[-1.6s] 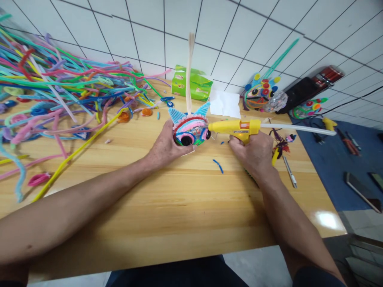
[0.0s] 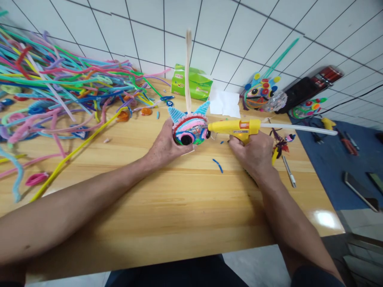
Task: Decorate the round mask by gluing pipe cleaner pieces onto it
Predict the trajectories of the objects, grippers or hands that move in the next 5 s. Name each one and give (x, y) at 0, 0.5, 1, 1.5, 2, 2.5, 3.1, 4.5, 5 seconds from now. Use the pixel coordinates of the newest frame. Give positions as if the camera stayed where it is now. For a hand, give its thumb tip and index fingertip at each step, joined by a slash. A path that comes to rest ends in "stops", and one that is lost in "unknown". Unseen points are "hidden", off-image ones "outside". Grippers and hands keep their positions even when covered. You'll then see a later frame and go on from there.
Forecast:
yellow hot glue gun: (239, 127) (238, 127) (239, 126) (239, 126) (239, 127) (240, 127) (240, 126) (264, 117) (261, 122)
right hand: (235, 137)/(236, 140) (235, 137)/(236, 139) (235, 137)/(236, 140) (234, 137)/(236, 140) (234, 137)/(236, 140) (234, 137)/(236, 140) (234, 136)/(237, 140) (258, 122)/(260, 123) (252, 139)/(255, 135)

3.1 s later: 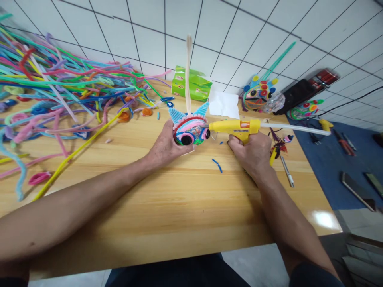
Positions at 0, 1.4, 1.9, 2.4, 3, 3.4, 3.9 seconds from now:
yellow hot glue gun: (239, 127) (263, 118) (260, 123) stops
right hand: (233, 137)/(236, 141) (257, 123)/(259, 123) (251, 139)/(253, 135) (220, 166)/(222, 169) (208, 127)/(206, 130) (204, 129)/(201, 132) (203, 131)/(199, 133)

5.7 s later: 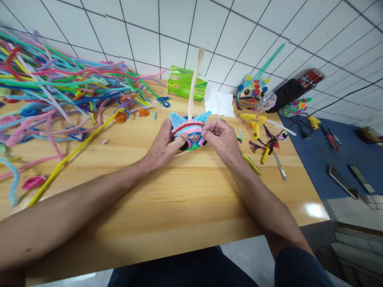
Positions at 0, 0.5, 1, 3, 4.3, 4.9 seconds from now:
left hand: (186, 135)/(183, 122) (186, 134)/(182, 122) (186, 135)/(183, 125) (188, 134)/(182, 124) (188, 131)/(181, 118) (195, 144)/(176, 123)
right hand: (201, 132)/(203, 131) (208, 129)/(209, 129) (200, 132)/(199, 136) (201, 131)/(201, 134) (200, 131)/(200, 133) (243, 118)/(243, 115)

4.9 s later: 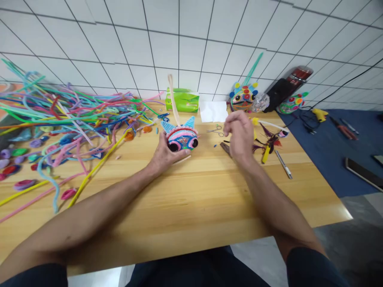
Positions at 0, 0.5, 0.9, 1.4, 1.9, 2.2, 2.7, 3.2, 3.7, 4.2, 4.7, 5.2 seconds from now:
short light blue pipe cleaner piece: hidden hidden hidden hidden hidden hidden (203, 174) (203, 168) (204, 169) (203, 169) (204, 168) (201, 166)
left hand: (191, 152)/(173, 135) (191, 154)/(174, 135) (190, 152)/(173, 135) (189, 154)/(174, 133) (186, 151)/(168, 126) (184, 157)/(176, 136) (205, 178)/(203, 179) (203, 167)/(199, 173) (204, 169)/(197, 178) (203, 171)/(195, 179) (204, 174)/(199, 176) (203, 176)/(199, 178)
right hand: (228, 124)/(227, 122) (201, 182)/(198, 187) (195, 176)/(194, 181) (248, 135)/(245, 137) (246, 132)/(244, 132) (245, 136)/(241, 136) (207, 174)/(207, 173) (205, 167)/(205, 170) (206, 167)/(206, 171) (206, 167)/(206, 170) (209, 166)/(208, 171) (210, 168)/(207, 166)

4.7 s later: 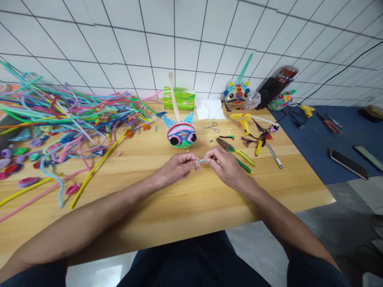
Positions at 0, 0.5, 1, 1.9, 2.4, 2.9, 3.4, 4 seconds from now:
yellow hot glue gun: (242, 119) (242, 119) (242, 119) (242, 119) (242, 119) (242, 119) (242, 112) (215, 132)
short light blue pipe cleaner piece: (202, 161) (199, 159) (197, 162) (188, 134) (188, 136) (204, 154) stops
left hand: (202, 164)/(198, 168) (202, 164)/(198, 168) (196, 164)/(192, 170) (170, 137)/(170, 135) (175, 143)/(175, 136) (184, 153)/(167, 126) (187, 146)/(174, 131) (187, 149)/(175, 130)
right hand: (207, 158)/(206, 162) (207, 158)/(205, 156) (201, 160)/(199, 165) (190, 132)/(189, 135) (192, 133)/(191, 135) (235, 127)/(237, 131) (236, 117)/(236, 119) (210, 136)/(212, 131)

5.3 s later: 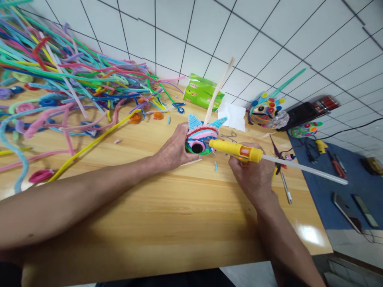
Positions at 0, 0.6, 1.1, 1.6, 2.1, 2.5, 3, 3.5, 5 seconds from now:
yellow hot glue gun: (239, 151) (239, 151) (240, 150) (241, 150) (242, 150) (244, 150) (244, 150) (244, 150) (249, 147)
right hand: (235, 155)/(234, 148) (235, 156)/(234, 149) (237, 155)/(236, 148) (237, 155)/(237, 148) (238, 155)/(238, 147) (239, 155)/(239, 146) (238, 155)/(238, 146) (238, 154)/(238, 146) (244, 154)/(244, 152)

